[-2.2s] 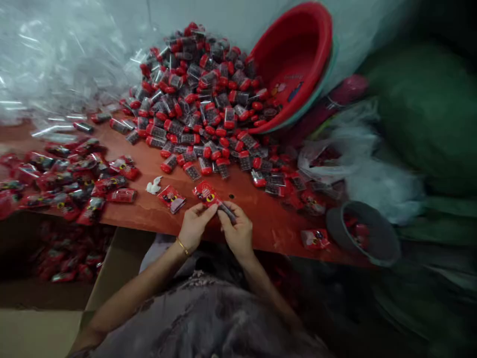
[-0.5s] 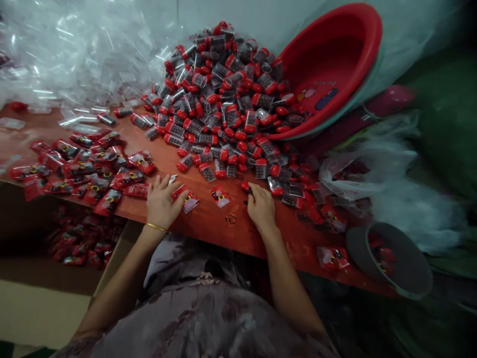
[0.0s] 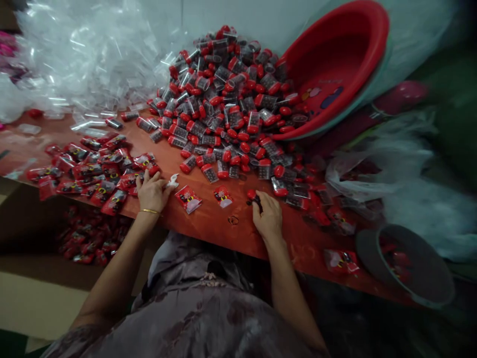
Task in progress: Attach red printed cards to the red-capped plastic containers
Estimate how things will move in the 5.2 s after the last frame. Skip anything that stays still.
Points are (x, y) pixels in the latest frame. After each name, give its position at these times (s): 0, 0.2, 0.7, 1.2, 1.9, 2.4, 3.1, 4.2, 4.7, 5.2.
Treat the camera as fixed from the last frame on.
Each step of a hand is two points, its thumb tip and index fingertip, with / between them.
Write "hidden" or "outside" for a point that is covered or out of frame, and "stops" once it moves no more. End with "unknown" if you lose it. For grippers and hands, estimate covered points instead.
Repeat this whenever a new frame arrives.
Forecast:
red-capped plastic container: (254, 198) (255, 197) (259, 199) (261, 199) (257, 200) (253, 226) (243, 217) (233, 216) (258, 218) (254, 229)
red printed card: (223, 198) (223, 198) (225, 194) (229, 200) (222, 197) (221, 199) (223, 198) (225, 193) (235, 198) (234, 207)
left hand: (171, 184)/(169, 184) (191, 183)/(188, 176) (227, 197)/(226, 192) unknown
right hand: (255, 202)/(255, 191) (256, 202)/(254, 191) (254, 201)/(259, 191) (236, 201)/(231, 205) (252, 204)/(261, 193) (262, 221)/(258, 218) (249, 218)/(248, 214) (239, 213)/(236, 215) (250, 219)/(248, 216) (251, 225)/(247, 224)

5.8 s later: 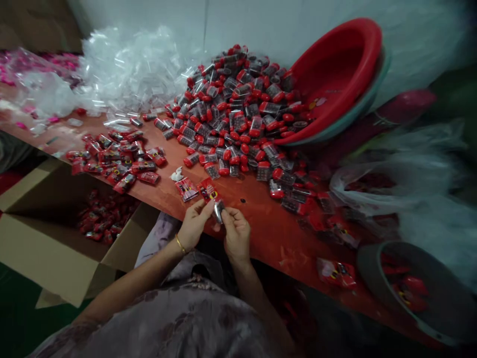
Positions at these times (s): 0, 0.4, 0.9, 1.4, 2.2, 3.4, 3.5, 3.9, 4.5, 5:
red-capped plastic container: (218, 210) (208, 214) (220, 208) (221, 209) (219, 205) (215, 204) (216, 204) (215, 205) (238, 202) (236, 198)
red printed card: (209, 191) (200, 200) (219, 207) (221, 208) (220, 204) (215, 197) (216, 197) (215, 195) (214, 195) (217, 207)
left hand: (218, 204)/(221, 208) (209, 214)/(214, 212) (217, 216)/(222, 205) (217, 215)/(221, 207) (216, 210)/(220, 202) (212, 193)/(212, 201) (212, 192)/(210, 203) (212, 188)/(209, 199) (217, 190)/(212, 198) (216, 209)/(215, 206)
right hand: (223, 211)/(221, 214) (213, 218)/(215, 216) (218, 212)/(217, 209) (213, 214)/(215, 203) (219, 210)/(216, 205) (212, 212)/(212, 208) (212, 213)/(213, 210) (212, 212)/(213, 210) (235, 206)/(241, 204) (228, 207)/(224, 207)

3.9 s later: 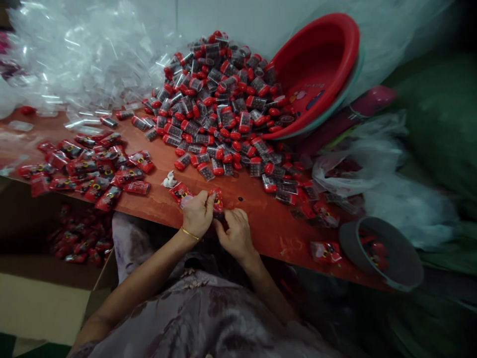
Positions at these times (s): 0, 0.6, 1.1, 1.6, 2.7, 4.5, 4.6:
red-capped plastic container: (219, 212) (237, 202) (238, 201) (237, 203) (235, 218) hidden hidden
red printed card: (216, 201) (217, 201) (221, 213) (207, 208) (211, 206) hidden hidden
left hand: (214, 195)/(211, 206) (219, 197)/(214, 204) (221, 217)/(217, 212) (208, 202)/(207, 207) (211, 201)/(210, 206) unknown
right hand: (216, 219)/(216, 216) (235, 207)/(240, 204) (231, 212)/(226, 211) (235, 206)/(224, 194) (231, 226)/(240, 214) (214, 219)/(211, 216) (214, 219)/(211, 216)

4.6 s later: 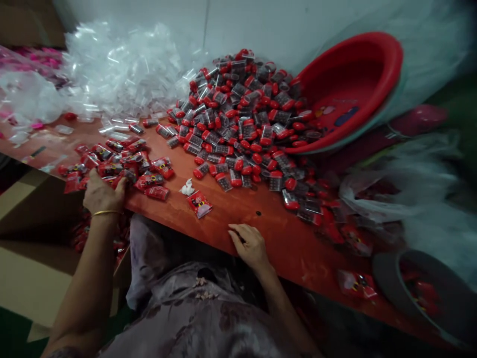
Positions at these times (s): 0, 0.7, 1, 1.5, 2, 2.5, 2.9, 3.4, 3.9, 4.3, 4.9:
red printed card: (199, 204) (210, 209) (210, 210) (211, 209) (210, 203) (215, 206) (218, 196) (214, 206) (216, 205) (221, 210) (225, 210)
red-capped plastic container: hidden (238, 200) (239, 202) (240, 204) (240, 205) (243, 205) (245, 207) (245, 207) (244, 208) (243, 235) (239, 232)
left hand: (127, 178)/(98, 170) (210, 210)/(210, 200) (187, 188)/(184, 190) (210, 207)/(206, 197) (213, 205)/(211, 200) (216, 200)/(215, 198) (219, 202)/(217, 193) (223, 213)/(220, 212) (221, 201)/(219, 207) (229, 211)/(225, 215) (236, 220)/(233, 219)
right hand: (231, 231)/(228, 228) (234, 209)/(237, 196) (237, 207)/(239, 196) (236, 207)/(240, 196) (236, 208)/(239, 196) (240, 208)/(240, 197) (224, 205)/(218, 210) (224, 212)/(219, 220) (245, 212)/(247, 204) (248, 239)/(239, 233) (242, 227)/(233, 230)

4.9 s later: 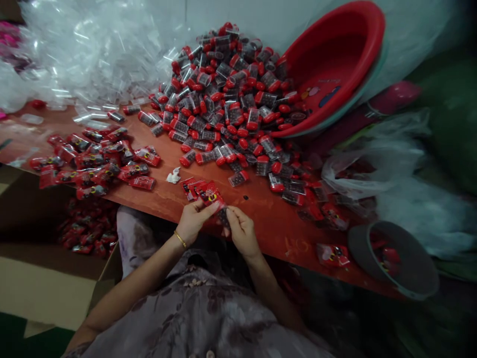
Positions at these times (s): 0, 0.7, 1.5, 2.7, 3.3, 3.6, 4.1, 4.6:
red printed card: (211, 196) (206, 193) (207, 189) (219, 191) (239, 211) stops
red-capped plastic container: (223, 215) (215, 215) (214, 207) (230, 205) (245, 210) stops
left hand: (220, 204)/(218, 204) (221, 204)/(217, 210) (217, 197)/(221, 201) (228, 204)/(227, 207) (235, 217)/(239, 208) (232, 216)/(237, 208) (229, 217)/(234, 203) (234, 215)/(237, 202)
right hand: (227, 210)/(219, 214) (221, 209)/(218, 209) (219, 210)/(212, 216) (228, 212)/(224, 205) (242, 215)/(236, 207) (235, 218)/(234, 206) (231, 215)/(230, 209) (232, 215)/(232, 211)

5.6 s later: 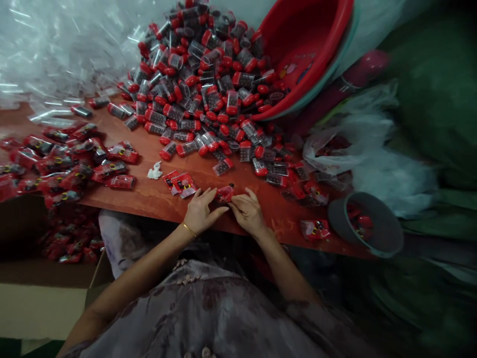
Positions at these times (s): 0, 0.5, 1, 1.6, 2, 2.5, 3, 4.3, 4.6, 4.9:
red-capped plastic container: hidden hidden hidden hidden hidden hidden hidden (205, 145) (216, 157) (223, 156)
left hand: (224, 207)/(224, 193) (220, 202)/(221, 194) (219, 201)/(220, 194) (219, 204)/(221, 194) (222, 203)/(222, 192) (222, 204)/(223, 194) (223, 205)/(224, 196) (53, 259)/(51, 262) (111, 212)/(106, 201) (157, 174)/(152, 171)
right hand: (229, 203)/(225, 203) (226, 199)/(222, 205) (227, 198)/(223, 198) (224, 202)/(221, 200) (222, 203)/(221, 198) (224, 201)/(221, 200) (229, 203)/(226, 204) (201, 162)/(197, 151) (217, 172)/(214, 161) (221, 170)/(222, 159)

